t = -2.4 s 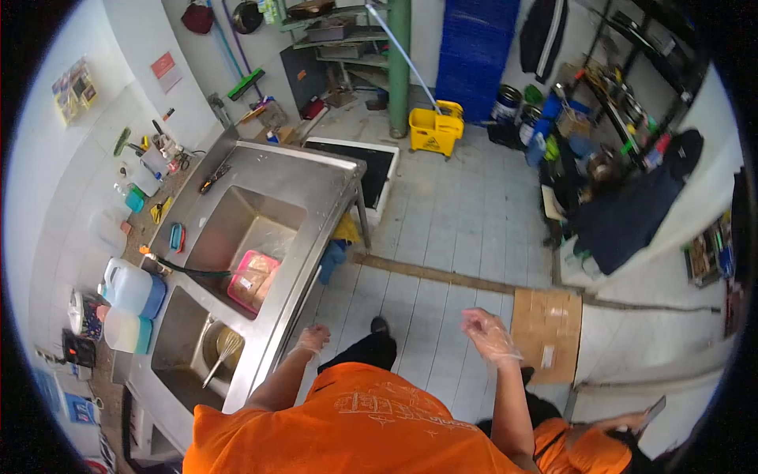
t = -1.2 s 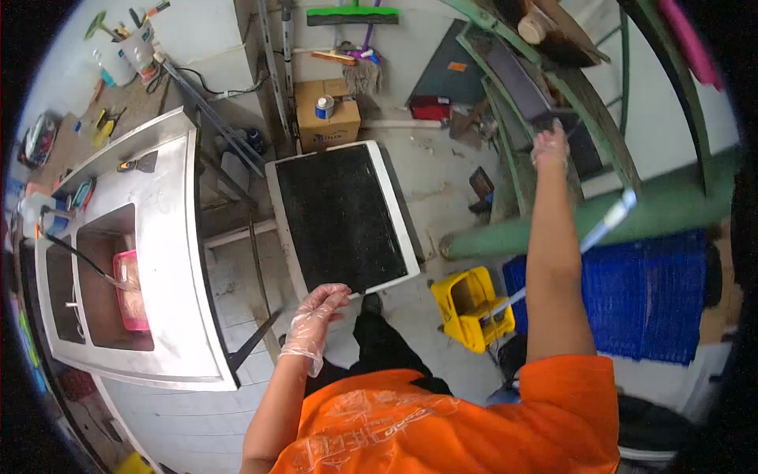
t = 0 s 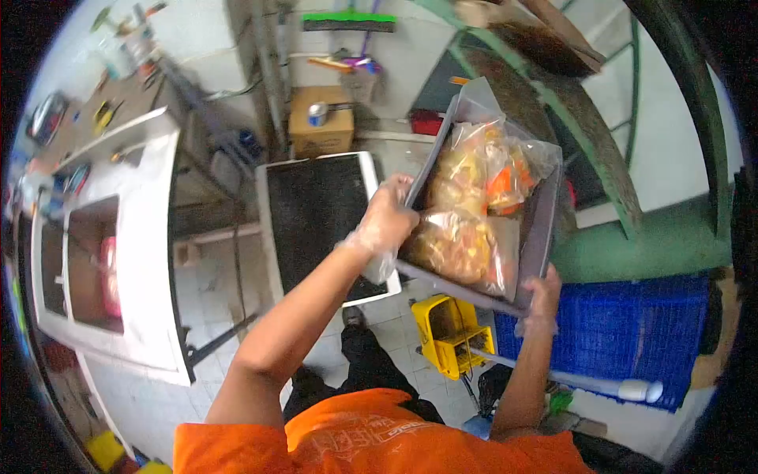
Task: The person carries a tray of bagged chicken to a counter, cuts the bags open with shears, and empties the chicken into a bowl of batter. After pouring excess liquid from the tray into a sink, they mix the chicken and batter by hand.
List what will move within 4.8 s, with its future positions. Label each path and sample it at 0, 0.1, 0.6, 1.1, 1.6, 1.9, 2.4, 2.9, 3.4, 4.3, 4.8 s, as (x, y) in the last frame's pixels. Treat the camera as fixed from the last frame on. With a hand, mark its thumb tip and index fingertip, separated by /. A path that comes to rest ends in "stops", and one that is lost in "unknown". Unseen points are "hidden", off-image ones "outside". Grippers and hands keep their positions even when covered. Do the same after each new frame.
gray plastic tray: (480, 204) (426, 225) (97, 427) hidden hidden hidden hidden hidden hidden hidden hidden
clear bag of chicken: (459, 175) (405, 194) (86, 407) hidden hidden hidden hidden hidden hidden hidden hidden
clear bag of chicken: (459, 249) (416, 274) (143, 441) hidden hidden hidden hidden hidden hidden hidden hidden
clear bag of chicken: (512, 172) (462, 183) (78, 385) hidden hidden hidden hidden hidden hidden hidden hidden
left hand: (408, 217)/(413, 188) (346, 258)/(350, 220) (114, 452)/(96, 434) unknown
right hand: (528, 282)/(531, 257) (498, 299)/(502, 273) (171, 446)/(155, 418) (67, 397)/(62, 389) unknown

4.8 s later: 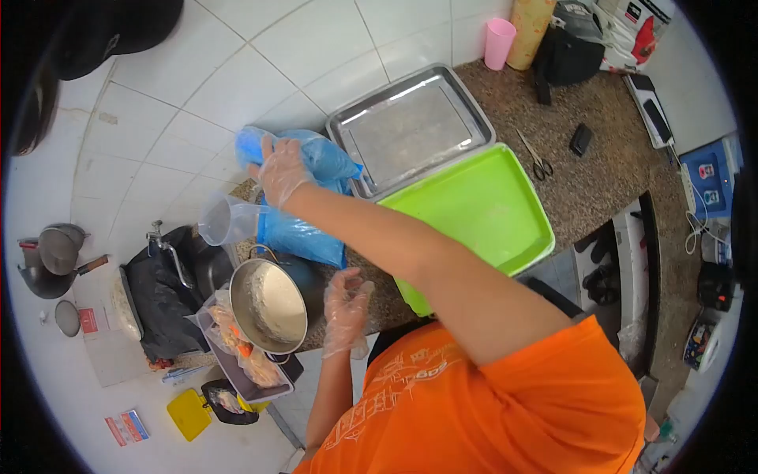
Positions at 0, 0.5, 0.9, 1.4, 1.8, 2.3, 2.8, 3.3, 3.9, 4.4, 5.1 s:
clear bag of chicken: (227, 335) (228, 335) (229, 335) (230, 335) (232, 346) (225, 349) (234, 365) (240, 368) (225, 347) (229, 349) (241, 344)
rolled blue plastic bag: (270, 147) (277, 162) stops
black-handled shears: (535, 158) (535, 158) (546, 170) (353, 304) (237, 376) (227, 392) (246, 388) (254, 402) (240, 399) (236, 375) (346, 340)
left hand: (370, 287)/(358, 274) (243, 322)/(233, 316) (227, 333)/(210, 323) (234, 331)/(222, 322) (221, 328)/(222, 324) (209, 339)/(210, 337) (229, 369)/(230, 368) (238, 375)/(235, 370) (204, 341)/(211, 338) (212, 350)/(223, 352) (227, 349)/(223, 338)
right hand: (272, 180)/(257, 159) (549, 172)/(551, 158) (553, 162)/(556, 145) (377, 304)/(372, 287) (252, 381)/(254, 379) (241, 397)/(245, 390) (260, 391)/(258, 384) (268, 411)/(274, 399) (236, 394)/(242, 401) (234, 372)/(234, 374) (359, 346)/(362, 342)

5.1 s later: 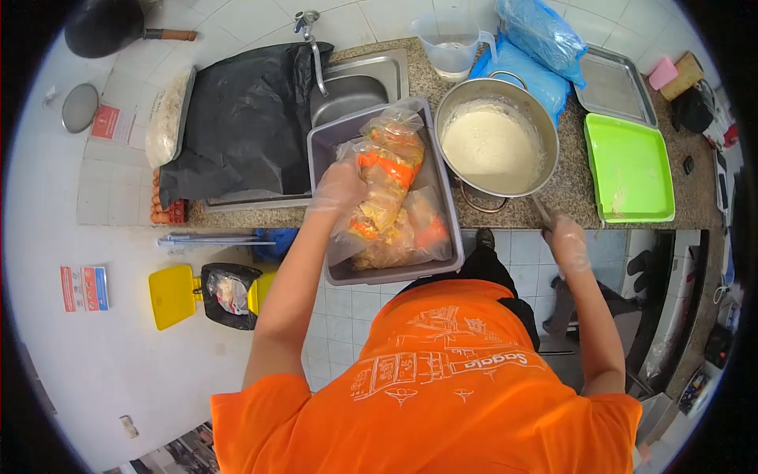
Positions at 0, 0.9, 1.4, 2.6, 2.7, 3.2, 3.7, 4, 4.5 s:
clear bag of chicken: (377, 190) (368, 180) (377, 213) (381, 235) (383, 236) (387, 239) (381, 236) (368, 234) (372, 239)
black-handled shears: (545, 219) (539, 203) stops
left hand: (365, 182)/(360, 167) (353, 141)/(352, 140) (390, 179)/(395, 168) (359, 244)/(359, 231) (361, 248)/(364, 239) (357, 254)/(356, 252) (361, 243)/(361, 242) (361, 255)/(358, 253) (348, 234)/(347, 226)
right hand: (551, 233)/(554, 230) (360, 223)/(383, 221) (381, 260)/(387, 251) (402, 236)/(396, 215) (404, 229)/(402, 211) (383, 226)/(389, 211) (379, 245)/(368, 202) (377, 235)/(368, 205) (374, 218)/(363, 205)

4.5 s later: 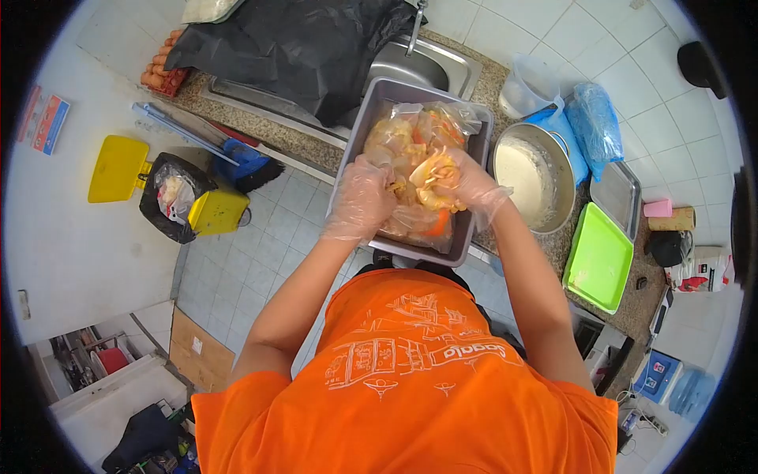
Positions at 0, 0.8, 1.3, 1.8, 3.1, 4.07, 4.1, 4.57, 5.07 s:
clear bag of chicken: (409, 204) (419, 199) (405, 207) (410, 203) (434, 207) (273, 157) (243, 159) hidden hidden
handful of raw chicken pieces: (434, 180) (517, 178) (516, 181) (516, 181) (516, 181) hidden hidden hidden hidden
left hand: (389, 187)/(389, 179) (390, 191)/(401, 169) (396, 200)/(408, 167) (394, 201)/(397, 167) (424, 214)/(430, 173) (242, 182)/(216, 143) (216, 186)/(192, 150) (174, 132)/(166, 121) (414, 154)/(405, 146)
right hand: (426, 186)/(419, 169) (531, 171)/(532, 148) (401, 205)/(391, 181) (408, 210)/(398, 191) (443, 224)/(441, 204) (573, 201)/(579, 186) (579, 205)/(585, 191) (556, 281)/(564, 276) (532, 253)/(538, 251)

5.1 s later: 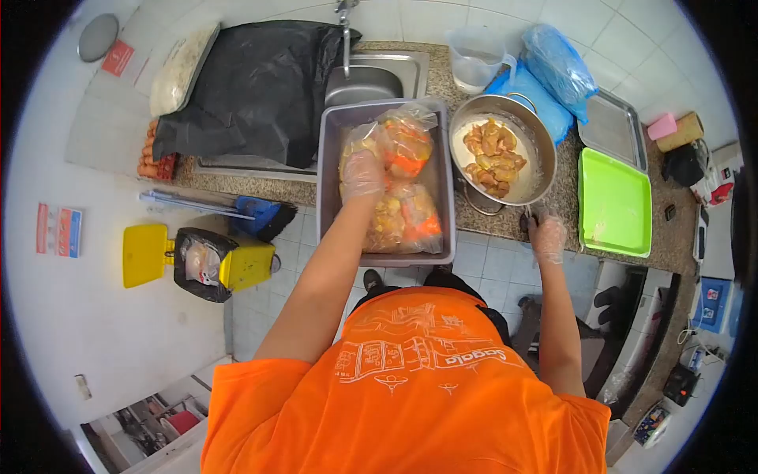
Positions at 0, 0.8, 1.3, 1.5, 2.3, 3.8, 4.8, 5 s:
clear bag of chicken: (360, 154) (397, 170) (405, 169) (403, 168) (407, 177) (403, 176) (395, 201) (406, 199)
black-handled shears: (528, 219) (492, 260) (425, 219) (419, 215) (515, 258) (527, 225) stops
handful of raw chicken pieces: hidden hidden hidden hidden hidden hidden (414, 185) (467, 148)
left hand: (382, 168)/(372, 163) (380, 158)/(387, 161) (405, 179)/(406, 184) (400, 185)/(405, 192) (394, 172)/(389, 173) (386, 171)/(392, 165) (377, 209)/(388, 172) (376, 203)/(383, 171)
right hand: (534, 223)/(540, 219) (498, 274)/(494, 264) (434, 213)/(419, 231) (428, 213)/(424, 231) (510, 259)/(519, 254) (403, 204)/(389, 180) (410, 183)/(402, 159) (464, 139)/(463, 109)

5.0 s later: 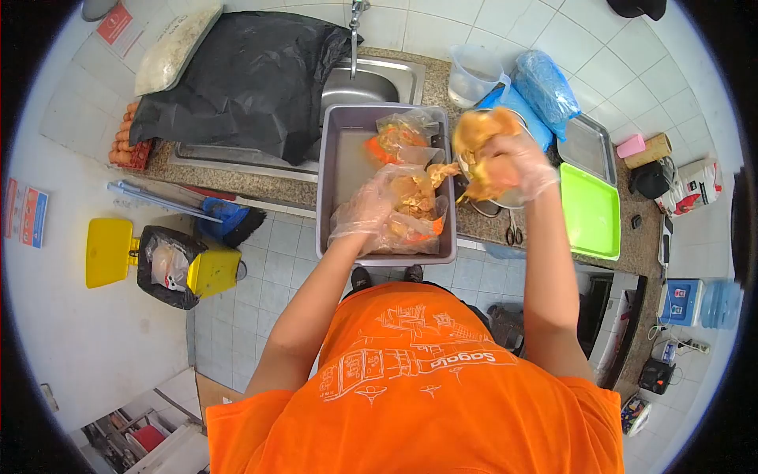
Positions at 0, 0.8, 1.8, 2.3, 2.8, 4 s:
clear bag of chicken: (412, 199) (405, 191) (410, 198) (409, 204) (324, 183) hidden
clear bag of chicken: (400, 235) (400, 235) (400, 235) (400, 235) (400, 235) (401, 219)
handful of raw chicken pieces: hidden hidden hidden (436, 182) (487, 159) hidden
left hand: (384, 201)/(392, 170) (377, 201)/(378, 169) (396, 208)/(398, 169) (393, 209)/(395, 172) (295, 201)/(287, 144) (385, 246)/(372, 198)
right hand: (486, 143)/(482, 117) (442, 181)/(440, 170) (410, 214)/(409, 196) (439, 183)/(429, 164) (487, 166)/(487, 139) (519, 231)/(521, 225)

